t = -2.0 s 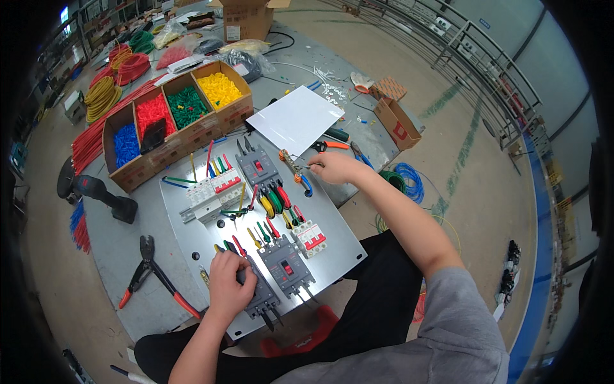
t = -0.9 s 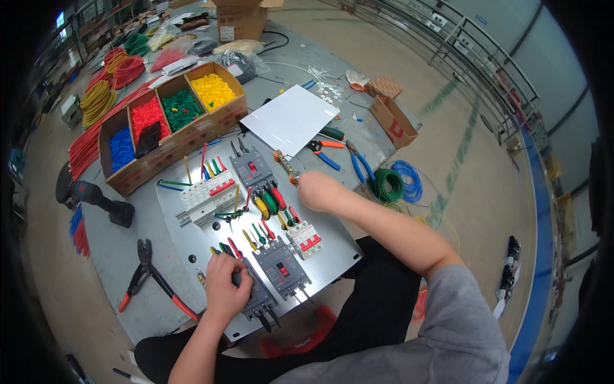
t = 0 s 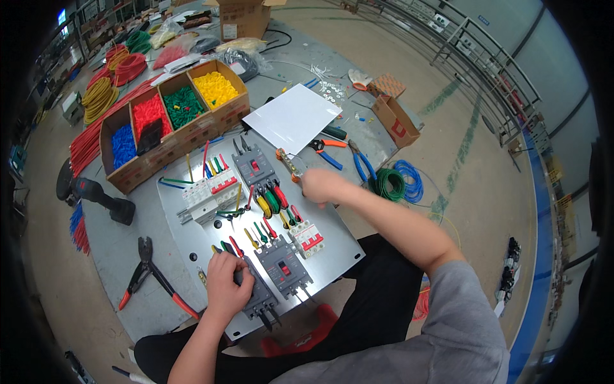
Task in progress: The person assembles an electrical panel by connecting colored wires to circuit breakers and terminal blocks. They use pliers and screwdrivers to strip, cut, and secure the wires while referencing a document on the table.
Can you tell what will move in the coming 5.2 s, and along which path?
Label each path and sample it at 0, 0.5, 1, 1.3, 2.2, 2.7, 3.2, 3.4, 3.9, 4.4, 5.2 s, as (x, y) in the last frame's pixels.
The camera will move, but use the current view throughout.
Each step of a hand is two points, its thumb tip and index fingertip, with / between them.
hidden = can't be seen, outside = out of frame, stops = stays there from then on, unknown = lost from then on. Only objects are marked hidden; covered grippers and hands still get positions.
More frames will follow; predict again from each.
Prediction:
right hand: (306, 184)/(315, 191) (314, 169)/(318, 176) (311, 186)/(315, 189) (315, 175)/(319, 183) (314, 167)/(314, 172) (317, 173)/(319, 180) (306, 164)/(311, 169) (305, 171)/(311, 175) (312, 165)/(317, 172) (309, 178)/(315, 181) (308, 164)/(313, 170)

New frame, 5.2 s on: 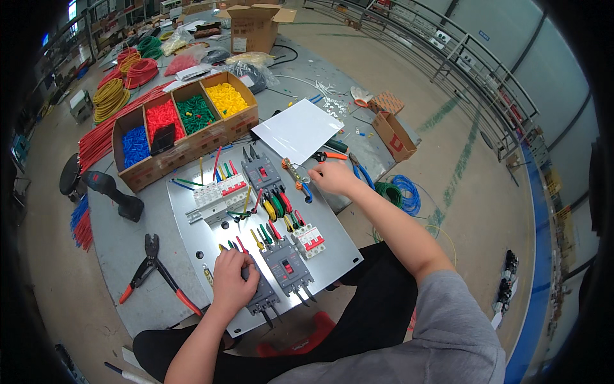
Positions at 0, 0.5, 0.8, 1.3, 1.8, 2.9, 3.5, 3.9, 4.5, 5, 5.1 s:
right hand: (310, 174)/(315, 180) (307, 174)/(316, 182) (303, 192)/(314, 198) (312, 174)/(317, 178) (308, 177)/(316, 181) (309, 178)/(316, 186) (314, 176)/(319, 183) (306, 175)/(314, 181) (315, 176)/(318, 183) (306, 178)/(313, 187) (304, 184)/(312, 194)

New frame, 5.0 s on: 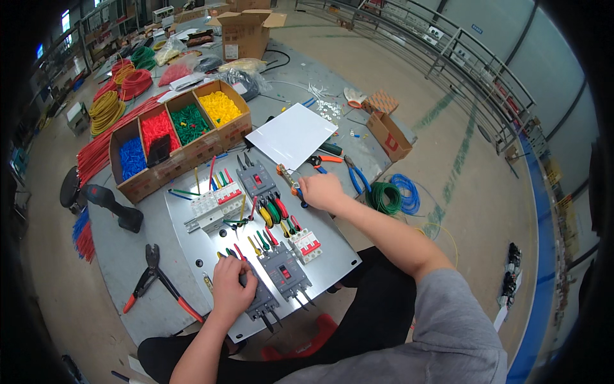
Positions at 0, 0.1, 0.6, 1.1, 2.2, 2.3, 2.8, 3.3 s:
right hand: (301, 183)/(309, 191) (299, 189)/(308, 198) (304, 180)/(308, 187) (304, 200)/(306, 201) (301, 180)/(305, 188) (301, 182)/(307, 192) (305, 196)/(313, 202) (303, 180)/(305, 186)

